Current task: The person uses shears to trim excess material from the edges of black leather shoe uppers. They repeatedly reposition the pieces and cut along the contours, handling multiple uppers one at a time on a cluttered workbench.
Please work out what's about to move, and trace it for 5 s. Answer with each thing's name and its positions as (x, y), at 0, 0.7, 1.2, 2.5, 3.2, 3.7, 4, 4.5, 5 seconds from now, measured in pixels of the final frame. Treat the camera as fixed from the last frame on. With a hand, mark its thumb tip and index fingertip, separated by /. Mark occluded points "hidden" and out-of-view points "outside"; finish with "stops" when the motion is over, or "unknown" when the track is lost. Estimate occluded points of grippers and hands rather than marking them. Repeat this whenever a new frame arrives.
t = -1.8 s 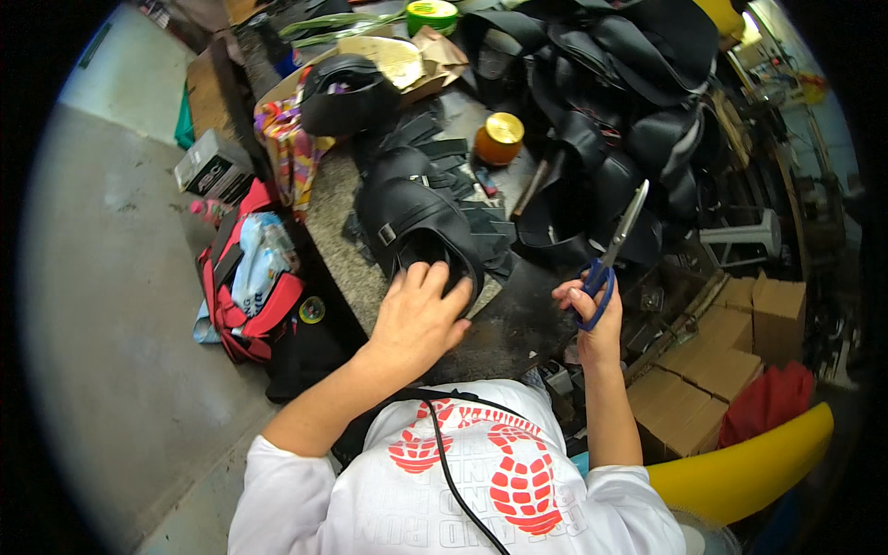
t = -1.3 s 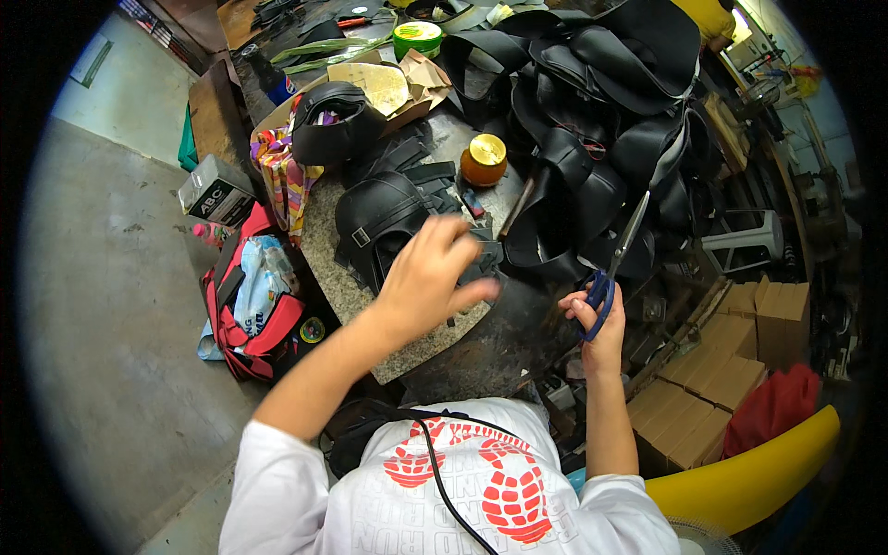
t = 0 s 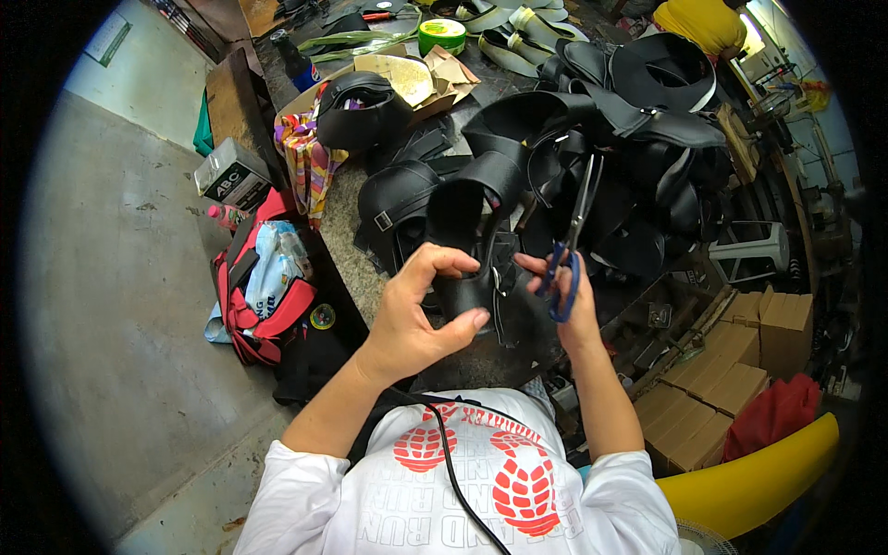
blue-handled shears: (572, 243) (572, 269) (544, 310) (552, 309) (553, 294) (644, 215) (521, 300) (519, 316) (597, 299)
black leather shoe upper with buckle: (479, 243) (482, 270) (484, 275) (459, 285) (472, 284) (492, 271) (367, 225) (409, 245) (440, 296)
left hand: (481, 316)/(471, 264) (494, 229)/(501, 212) (485, 234)/(490, 212) (467, 254)/(474, 215) (467, 239)/(467, 211) (510, 335)/(518, 323) (439, 236)/(440, 232) (485, 260)/(476, 249) (504, 320)/(491, 284)
right hand: (561, 261)/(548, 256) (531, 316)/(553, 288) (536, 354)/(544, 335) (571, 346)/(557, 338) (552, 328)/(556, 317) (570, 267)/(586, 232) (512, 349)/(507, 319) (499, 356)/(507, 341) (555, 365)/(561, 292)

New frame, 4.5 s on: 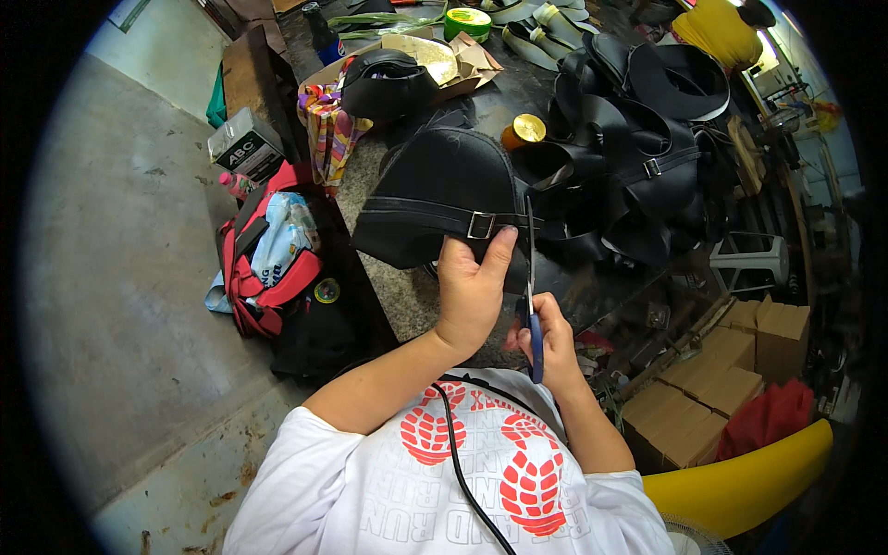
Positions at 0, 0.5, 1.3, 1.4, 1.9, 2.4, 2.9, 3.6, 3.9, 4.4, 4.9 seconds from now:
blue-handled shears: (531, 291) (611, 273) (523, 242) (518, 235) (541, 230) (611, 257) (616, 259) (614, 252) (615, 247) (635, 227) (632, 230)
black leather shoe upper with buckle: (441, 198) (470, 252) (447, 227) (445, 209) (446, 204) (417, 184) stops
black leather shoe upper with buckle: (559, 172) (559, 172) (559, 172) (559, 172) (559, 172) (588, 183) (637, 184) (625, 198) (631, 194) (631, 189) (623, 196)
left hand: (509, 225)/(499, 216) (524, 285)/(510, 253) (464, 294)/(456, 250) (472, 280)/(464, 242) (444, 202)/(442, 173) (589, 184)/(567, 173) (592, 165)/(576, 177) (587, 185)/(579, 190) (591, 182)/(584, 186) (594, 180)/(594, 171) (592, 179)/(598, 173)
right hand: (510, 329)/(519, 315) (571, 333)/(576, 267) (497, 279)/(516, 269) (491, 268)/(512, 262) (517, 260)/(544, 249) (590, 279)/(594, 277) (604, 271)/(607, 269) (605, 280)/(609, 280) (618, 274)/(604, 282) (641, 252)/(633, 253) (630, 261)/(628, 258)

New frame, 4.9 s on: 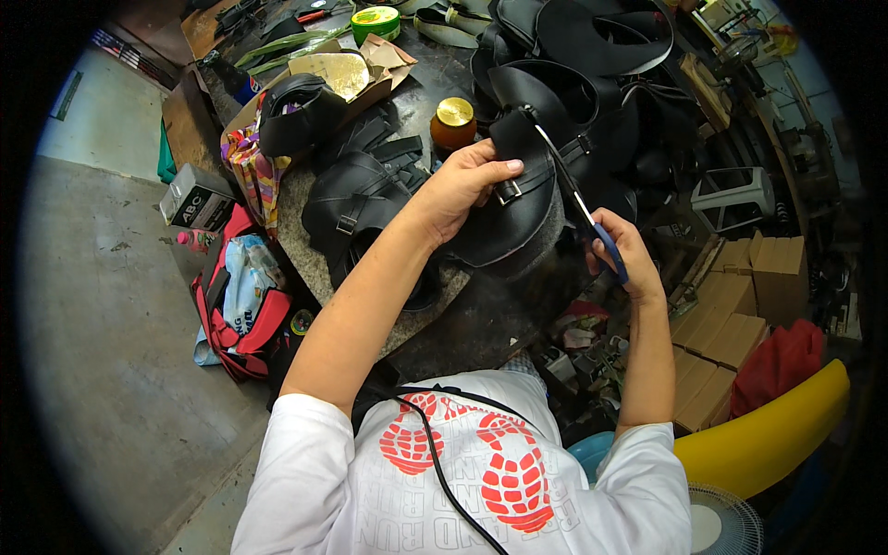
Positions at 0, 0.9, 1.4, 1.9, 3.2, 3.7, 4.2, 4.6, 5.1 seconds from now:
blue-handled shears: (583, 205) (532, 238) (488, 300) (508, 296) (470, 217) (450, 233) (634, 204) (627, 192) (625, 188)
black leather shoe upper with buckle: (511, 201) (368, 213) (351, 238) (387, 244) (384, 234) (381, 222) (358, 213) stops
left hand: (520, 162)/(529, 153) (435, 233)/(442, 229) (420, 238)/(425, 256) (455, 252)/(466, 254) (358, 233)/(307, 188) (397, 245)/(374, 199) (602, 151)/(596, 111) (587, 132)/(569, 108) (571, 143)/(561, 117)
right hand: (586, 241)/(585, 237) (534, 272)/(516, 261) (485, 344)/(489, 328) (499, 330)/(506, 325) (446, 254)/(482, 225) (443, 267)/(469, 244) (617, 221)/(611, 223) (630, 206)/(612, 214) (625, 201)/(609, 209)

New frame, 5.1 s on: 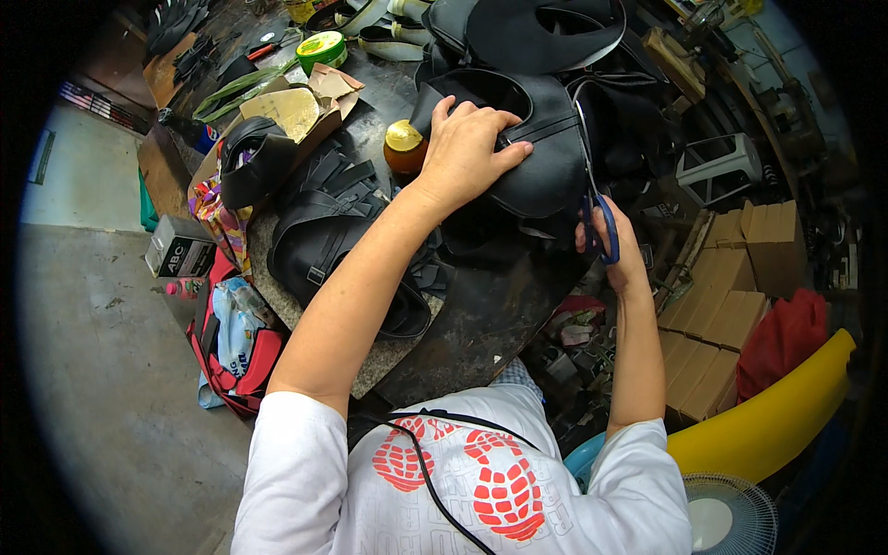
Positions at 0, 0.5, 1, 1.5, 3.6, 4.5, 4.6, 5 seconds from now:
blue-handled shears: (592, 187) (590, 189) (596, 184) (585, 184) (591, 274) (557, 353) (545, 341) (602, 306)
black leather shoe upper with buckle: (534, 146) (527, 149) (520, 153) (516, 151) (482, 332) (504, 328) (491, 323) (489, 321)
left hand: (525, 150)/(513, 123) (518, 155)/(508, 125) (510, 155)/(505, 124) (510, 166)/(494, 132) (434, 371)/(367, 285) (500, 393)/(517, 349) (489, 402)/(500, 358) (465, 380)/(467, 345)
right hand: (593, 202)/(579, 212) (590, 205)/(579, 217) (614, 197)/(592, 217) (600, 194)/(577, 214) (547, 347)/(558, 279) (528, 362)/(537, 344) (515, 358)/(529, 341) (574, 315)/(591, 314)

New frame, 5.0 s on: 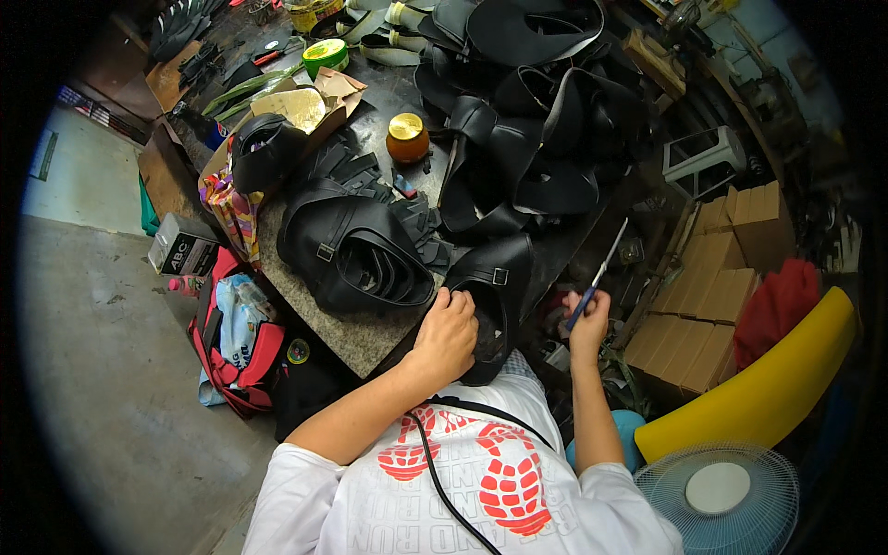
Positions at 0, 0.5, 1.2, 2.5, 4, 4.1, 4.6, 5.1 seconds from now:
blue-handled shears: (595, 282) (547, 140) (607, 207) (584, 170) (571, 188) (567, 190) (558, 225) (499, 269)
black leather shoe upper with buckle: (530, 164) (509, 153) (517, 181) (491, 181) (506, 194) (514, 199) (449, 168) (420, 160)
left hand: (468, 356)/(468, 321) (489, 150)/(480, 144) (476, 182)/(479, 175) (447, 176)/(456, 167) (479, 208)/(481, 193) (488, 221)/(486, 203) (395, 186)/(403, 166) (403, 184)/(381, 137)
right hand: (568, 291)/(585, 290) (509, 171)/(534, 154) (573, 228)/(588, 216) (591, 182)/(604, 192) (575, 205)/(584, 212) (570, 208)/(576, 216) (574, 251)/(544, 254) (524, 277)/(490, 301)

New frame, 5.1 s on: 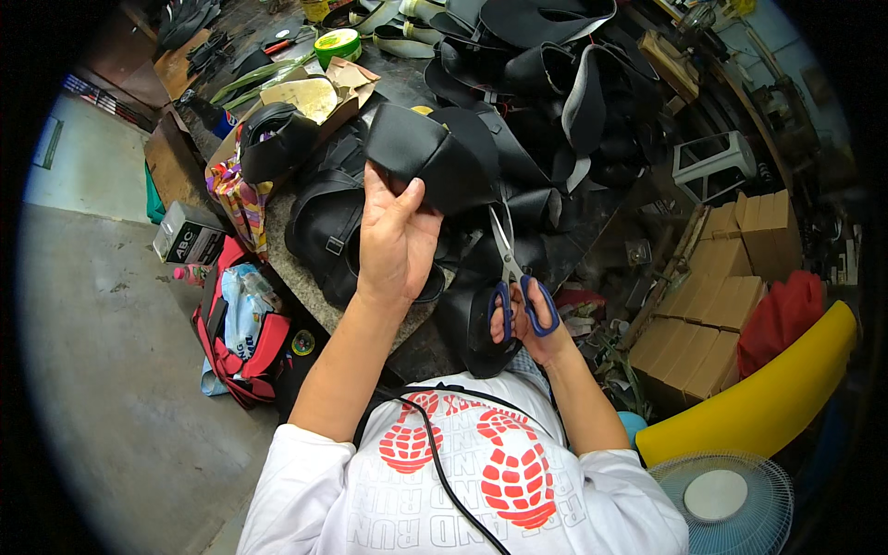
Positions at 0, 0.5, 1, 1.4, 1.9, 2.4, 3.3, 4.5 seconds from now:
blue-handled shears: (511, 268) (510, 260) (532, 251) (565, 316) (592, 289) (518, 250) (504, 242) (525, 245)
black leather shoe upper with buckle: (437, 155) (437, 178) (452, 196) (508, 285) (474, 278) (452, 273) (430, 262) (389, 263)
left hand: (419, 180)/(396, 131) (428, 242)/(399, 174) (425, 310)/(408, 274) (437, 328)/(450, 326) (415, 357)/(416, 351) (392, 348)/(391, 344) (428, 256)/(405, 222) (355, 241)/(357, 209)
right hand: (535, 277)/(500, 299) (536, 274)/(499, 296) (570, 271)/(517, 287) (560, 285)/(529, 294) (599, 304)/(597, 311) (527, 271)/(539, 270) (516, 272)/(526, 264) (530, 287)/(527, 272)

